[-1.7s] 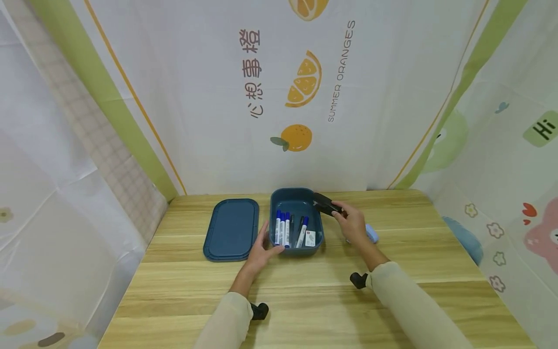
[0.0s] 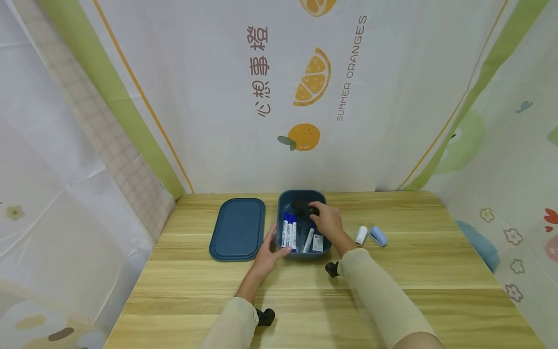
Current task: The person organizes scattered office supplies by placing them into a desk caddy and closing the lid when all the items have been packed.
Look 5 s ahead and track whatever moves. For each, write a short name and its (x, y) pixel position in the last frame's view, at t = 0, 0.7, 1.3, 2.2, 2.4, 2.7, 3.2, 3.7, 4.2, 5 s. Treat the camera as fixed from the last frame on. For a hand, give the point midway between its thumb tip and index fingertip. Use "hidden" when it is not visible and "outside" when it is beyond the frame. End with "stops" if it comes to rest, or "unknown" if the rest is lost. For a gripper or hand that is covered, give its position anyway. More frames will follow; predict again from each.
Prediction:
small white stapler: (361, 236) (361, 236) (361, 236) (361, 235) (361, 235) (360, 236) (359, 234) (356, 232) (340, 217) (321, 220)
right hand: (305, 210) (305, 210) (322, 210) (351, 230) (353, 232) (353, 234) (353, 234) (350, 231) (334, 217) (315, 218)

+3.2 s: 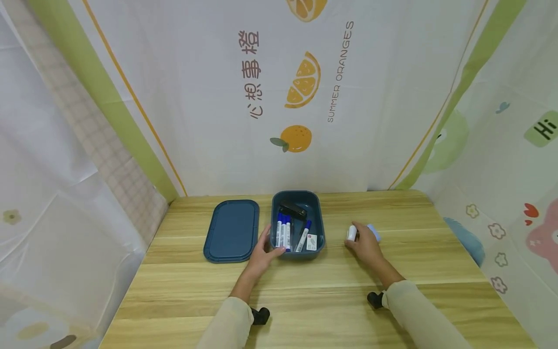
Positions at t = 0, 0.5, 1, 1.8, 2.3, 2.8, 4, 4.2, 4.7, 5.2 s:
small white stapler: (351, 233) (349, 231) (332, 216) (314, 219) (310, 221) (308, 224) (305, 221) (306, 224) (304, 226) (305, 221)
right hand: (346, 232) (342, 230) (327, 216) (308, 218) (304, 219) (302, 223) (301, 220) (301, 222) (300, 225) (300, 219)

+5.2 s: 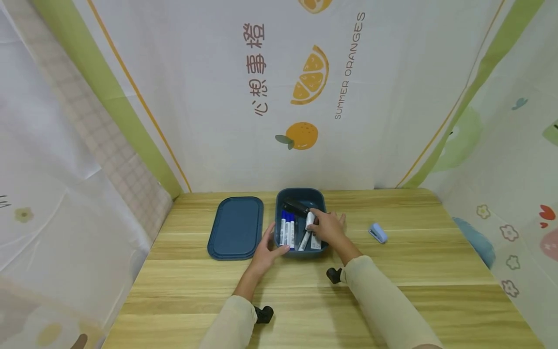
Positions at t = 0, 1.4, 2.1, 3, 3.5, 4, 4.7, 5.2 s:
right hand: (305, 218) (309, 218) (307, 220) (309, 219) (328, 220) (353, 223) (369, 231) (369, 232)

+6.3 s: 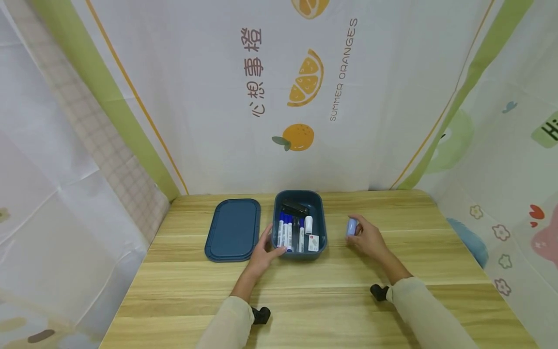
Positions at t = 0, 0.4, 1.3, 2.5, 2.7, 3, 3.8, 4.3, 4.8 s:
small light blue stapler: (352, 227) (337, 220) (318, 221) stops
right hand: (344, 227) (329, 220) (309, 220) (311, 222) (313, 224) (313, 226) (300, 238) (277, 250) (261, 260)

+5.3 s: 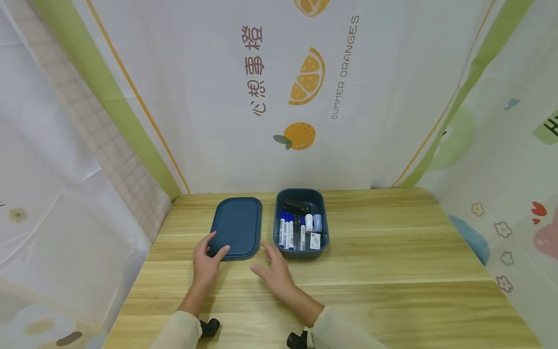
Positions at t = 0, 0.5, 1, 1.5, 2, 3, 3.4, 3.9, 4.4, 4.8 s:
dark blue plastic lid: (235, 228) (235, 228) (235, 228) (233, 232) (233, 235) (232, 230) (243, 224) (257, 221) (271, 218) (280, 218)
left hand: (218, 240) (207, 236) (212, 236) (209, 236) (208, 239) (208, 235) (219, 230) (231, 226) (245, 225) (254, 225)
right hand: (252, 253) (247, 244) (248, 234) (249, 237) (245, 245) (247, 237) (261, 233) (276, 229) (291, 227) (301, 226)

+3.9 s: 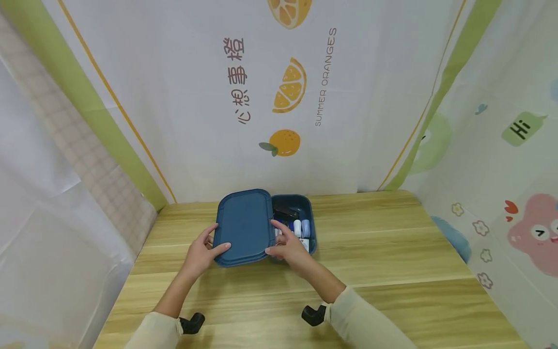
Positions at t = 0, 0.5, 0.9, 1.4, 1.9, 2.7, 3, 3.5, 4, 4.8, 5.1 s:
dark blue plastic lid: (244, 228) (258, 224) (267, 224) (275, 220) (281, 216) (290, 212) (289, 211) (282, 210) (277, 211) (278, 215) (278, 216)
left hand: (218, 234) (232, 233) (241, 232) (249, 230) (253, 231) (265, 199) (270, 187) (270, 182) (270, 183) (260, 188) (256, 191)
right hand: (264, 235) (278, 233) (289, 232) (295, 225) (298, 219) (297, 212) (291, 213) (281, 217) (272, 223) (274, 227) (282, 228)

